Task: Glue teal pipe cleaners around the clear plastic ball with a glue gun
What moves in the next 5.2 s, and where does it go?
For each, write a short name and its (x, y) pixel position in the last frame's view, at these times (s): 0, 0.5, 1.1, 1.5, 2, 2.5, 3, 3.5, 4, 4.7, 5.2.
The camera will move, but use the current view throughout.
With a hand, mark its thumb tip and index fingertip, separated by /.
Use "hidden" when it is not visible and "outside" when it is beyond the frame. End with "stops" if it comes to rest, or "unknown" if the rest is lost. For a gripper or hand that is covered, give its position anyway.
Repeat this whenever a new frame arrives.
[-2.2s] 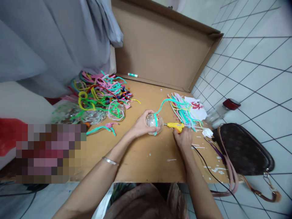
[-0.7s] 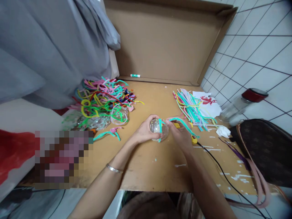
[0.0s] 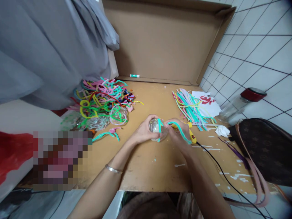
clear plastic ball: (158, 129) (158, 129) (159, 128) (159, 128) (159, 128) (159, 129) (159, 129) (158, 129) (160, 134) stops
teal pipe cleaner: (172, 122) (171, 125) (171, 125) (170, 125) (170, 124) (170, 125) (172, 124) (166, 120) (168, 118) (169, 121) (169, 123)
left hand: (161, 135)/(158, 121) (161, 135)/(159, 119) (161, 135)/(159, 117) (162, 134)/(160, 117) (163, 134)/(162, 118) (163, 134)/(163, 121) (164, 140)/(162, 121) (163, 135)/(159, 120) (165, 139)/(163, 124) stops
right hand: (166, 124)/(164, 127) (164, 126)/(162, 128) (164, 126)/(162, 128) (164, 126)/(162, 127) (164, 126)/(163, 126) (164, 126)/(163, 126) (164, 124)/(163, 125) (167, 123)/(165, 120) (168, 124)/(165, 121) (167, 124)/(165, 125) (168, 125)/(166, 126)

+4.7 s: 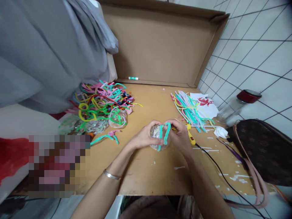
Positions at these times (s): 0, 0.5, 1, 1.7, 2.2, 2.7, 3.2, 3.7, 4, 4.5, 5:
clear plastic ball: (159, 137) (159, 137) (158, 133) (154, 126) (155, 126) (156, 131) stops
teal pipe cleaner: (167, 123) (168, 126) (165, 117) (153, 110) (156, 108) (161, 115) stops
yellow glue gun: (187, 131) (187, 131) (187, 131) (183, 129) (181, 116) (182, 120) stops
left hand: (164, 143)/(162, 127) (163, 143)/(161, 128) (161, 135)/(157, 122) (158, 125)/(151, 117) (158, 127)/(152, 117) (160, 134)/(156, 121) stops
right hand: (166, 127)/(164, 127) (166, 127)/(165, 128) (177, 121)/(176, 118) (185, 132)/(191, 129) (177, 122)/(186, 120) (178, 125)/(185, 125) (178, 125)/(184, 126) (178, 125)/(183, 126) (178, 125)/(183, 126) stops

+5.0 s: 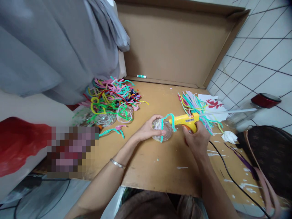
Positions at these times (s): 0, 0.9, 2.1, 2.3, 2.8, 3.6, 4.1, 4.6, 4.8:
teal pipe cleaner: (169, 114) (170, 116) (169, 115) (169, 115) (170, 115) (167, 111) (169, 112) (175, 120) (177, 122)
right hand: (185, 126)/(191, 129) (185, 126)/(191, 129) (186, 126)/(193, 130) (187, 126)/(193, 130) (186, 126)/(192, 129) (189, 126)/(190, 128) (180, 123)/(181, 116) (175, 120)/(171, 120) (175, 121)/(170, 121)

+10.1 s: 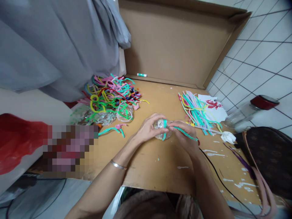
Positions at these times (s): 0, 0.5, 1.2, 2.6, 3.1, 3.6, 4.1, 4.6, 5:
teal pipe cleaner: (177, 128) (177, 128) (178, 127) (177, 123) (174, 124) (175, 126) (177, 127) (171, 126) (171, 122)
left hand: (168, 131)/(166, 120) (167, 130)/(168, 122) (168, 146)/(169, 121) (168, 138)/(167, 121) (167, 137)/(167, 120) (166, 136)/(167, 120) (167, 137)/(169, 120) (166, 135)/(166, 118) (165, 133)/(164, 118)
right hand: (171, 127)/(167, 127) (170, 128)/(166, 127) (172, 127)/(168, 127) (174, 124)/(170, 122) (176, 124)/(171, 127) (171, 126)/(169, 125) (173, 125)/(170, 126) (171, 126)/(170, 129) (176, 127)/(171, 123)

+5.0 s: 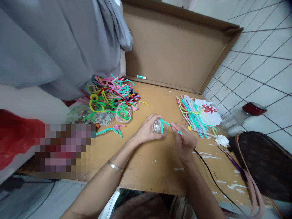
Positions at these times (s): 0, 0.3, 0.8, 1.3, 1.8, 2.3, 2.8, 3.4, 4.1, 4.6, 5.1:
teal pipe cleaner: (169, 125) (169, 124) (167, 118) (167, 117) (168, 118) (169, 120) (168, 121) stops
right hand: (174, 129)/(169, 125) (178, 131)/(177, 122) (179, 130)/(189, 133) (185, 132)/(191, 131) (184, 132)/(189, 137) (182, 135)/(185, 140) (182, 135)/(184, 138) (182, 136)/(185, 140) (183, 135)/(186, 142) (183, 136)/(187, 142) (183, 137)/(187, 144)

